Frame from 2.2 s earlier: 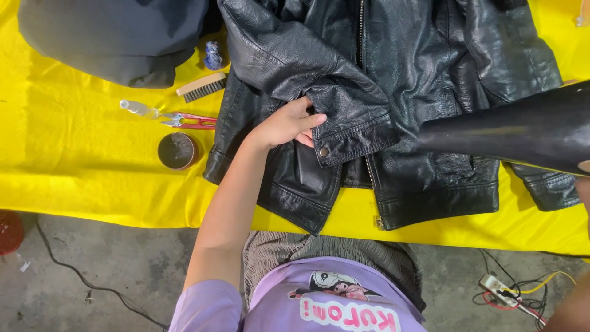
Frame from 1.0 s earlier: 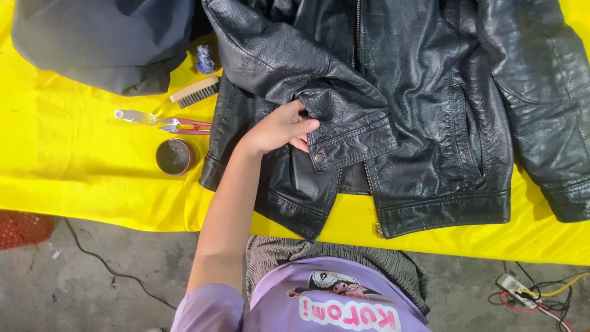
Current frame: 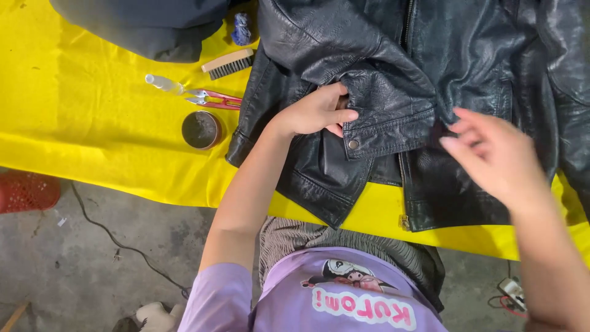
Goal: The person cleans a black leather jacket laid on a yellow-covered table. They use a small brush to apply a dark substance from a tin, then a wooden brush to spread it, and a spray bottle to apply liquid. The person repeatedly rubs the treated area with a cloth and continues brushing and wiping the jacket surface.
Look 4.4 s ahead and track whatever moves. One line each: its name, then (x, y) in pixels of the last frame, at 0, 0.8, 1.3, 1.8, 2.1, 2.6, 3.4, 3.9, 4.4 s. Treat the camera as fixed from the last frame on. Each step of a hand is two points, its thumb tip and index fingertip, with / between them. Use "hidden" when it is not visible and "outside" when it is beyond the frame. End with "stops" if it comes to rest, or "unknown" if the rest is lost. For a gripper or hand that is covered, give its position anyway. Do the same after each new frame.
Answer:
black leather jacket: (406, 97) (395, 86) (392, 93) (389, 98) (389, 97) (386, 93) (380, 96) (378, 98) (385, 98)
left hand: (358, 115)/(356, 107) (337, 100)/(358, 77) (326, 102)/(313, 61) (269, 127)/(304, 123) (238, 187)/(244, 154) (266, 203)/(272, 177) (251, 208)/(264, 199) (230, 237)/(214, 202) (236, 254)/(249, 220)
right hand: (451, 144)/(459, 113) (494, 96)/(524, 63) (389, 145)/(387, 129) (341, 195)/(327, 192) (299, 246)/(291, 233) (303, 229)/(287, 212) (284, 192)/(278, 179) (269, 225)/(277, 185) (281, 235)/(272, 209)

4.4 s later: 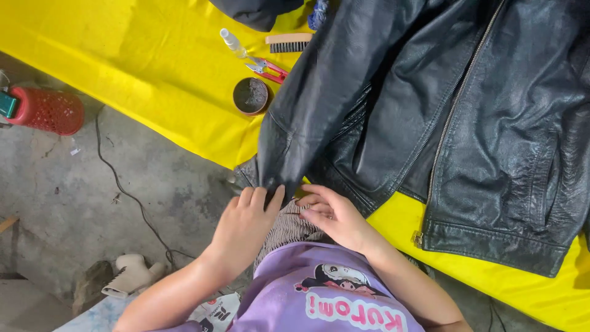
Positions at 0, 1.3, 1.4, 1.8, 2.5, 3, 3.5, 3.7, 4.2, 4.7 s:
black leather jacket: (447, 109) (446, 113) (446, 114) (441, 117) (440, 116) (440, 115) (435, 115) (443, 109) (456, 100) (458, 104)
left hand: (257, 216)/(280, 188) (285, 177)/(284, 178) (290, 176)/(293, 179) (292, 175)/(298, 172) (282, 167)/(272, 156) (248, 153)/(261, 141) (288, 116)/(281, 87) (372, 63)/(373, 20) (379, 81)/(373, 32) (371, 76)/(372, 26)
right hand: (304, 212)/(300, 187) (304, 196)/(295, 181) (305, 195)/(295, 180) (316, 185)/(310, 171) (324, 190)/(322, 191) (320, 184)/(314, 178) (323, 178)/(326, 161) (323, 186)/(339, 150) (324, 185)/(335, 154) (338, 199)/(343, 163)

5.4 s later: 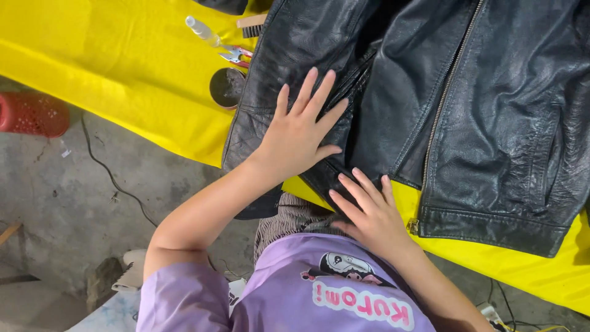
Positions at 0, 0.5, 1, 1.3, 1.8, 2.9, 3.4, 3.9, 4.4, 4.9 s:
black leather jacket: (435, 97) (437, 100) (439, 102) (430, 109) (430, 109) (431, 109) (423, 95) stops
left hand: (336, 144)/(342, 96) (273, 127)/(307, 112) (294, 136)/(303, 119) (314, 144)/(302, 127) (344, 174)/(359, 144) (359, 149)/(371, 120) (356, 179)/(365, 141) (336, 178)/(346, 150) (206, 110)/(205, 95) (212, 113)/(197, 82)
right hand: (332, 225)/(331, 196) (404, 214)/(393, 201) (537, 227)/(537, 197) (493, 229)/(498, 213) (433, 192)/(443, 164) (463, 147)/(477, 111) (398, 191)/(406, 158) (466, 200)/(470, 203) (468, 225)/(462, 226) (430, 213)/(430, 204)

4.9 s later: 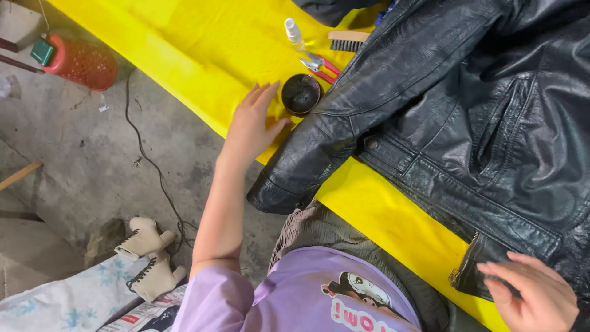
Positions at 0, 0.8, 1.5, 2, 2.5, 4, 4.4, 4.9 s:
black leather jacket: (493, 138) (490, 133) (490, 127) (490, 127) (490, 127) (490, 127) (527, 157) (528, 165)
small blue cloth wad: (383, 16) (383, 16) (331, 56) (298, 80) hidden (313, 77) (419, 177) (492, 222)
left hand: (287, 117)/(280, 84) (367, 191)/(365, 154) (368, 187)/(362, 153) (368, 186)/(360, 152) (366, 190)/(361, 155) (366, 184)/(364, 154) (368, 179)/(361, 151) (469, 146)/(445, 142)
right hand: (486, 274)/(484, 264) (358, 126)/(362, 115) (390, 31)/(389, 9) (300, 84)/(299, 70) (294, 100)/(292, 96) (320, 87)/(313, 79) (426, 183)/(415, 172) (494, 238)/(494, 230)

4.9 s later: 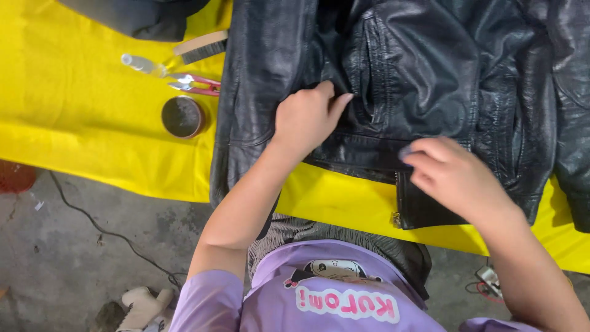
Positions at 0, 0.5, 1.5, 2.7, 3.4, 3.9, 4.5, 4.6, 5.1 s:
small blue cloth wad: (407, 154) hidden hidden (367, 159) (417, 155) (458, 152) (401, 149) (443, 149) (341, 152)
left hand: (347, 98)/(329, 102) (336, 91)/(334, 100) (341, 93)/(335, 99) (341, 93)/(335, 96) (343, 99)/(335, 97) stops
right hand: (415, 166)/(411, 159) (337, 151)/(330, 144) (328, 174)/(322, 167) (373, 172)/(368, 164) (330, 162)/(324, 154) (461, 159)/(452, 149) (416, 164)/(403, 150) (456, 167)/(442, 151) (360, 159)/(354, 153)

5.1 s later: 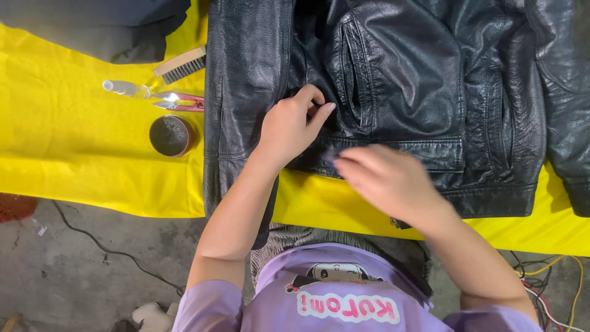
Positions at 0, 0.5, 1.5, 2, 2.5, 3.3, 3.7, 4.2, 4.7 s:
black leather jacket: (378, 90) (379, 91) (378, 91) (376, 88) (361, 67) stops
small blue cloth wad: (333, 159) (378, 157) (391, 159) (399, 140) (197, 139) hidden hidden hidden (152, 117)
right hand: (353, 165)/(345, 159) (388, 172)/(382, 164) (399, 175)/(390, 161) (414, 147)/(405, 138) (227, 115)/(213, 113) (182, 138)/(173, 138) (178, 135)/(171, 133) (172, 135)/(165, 134) (155, 124)/(149, 114)

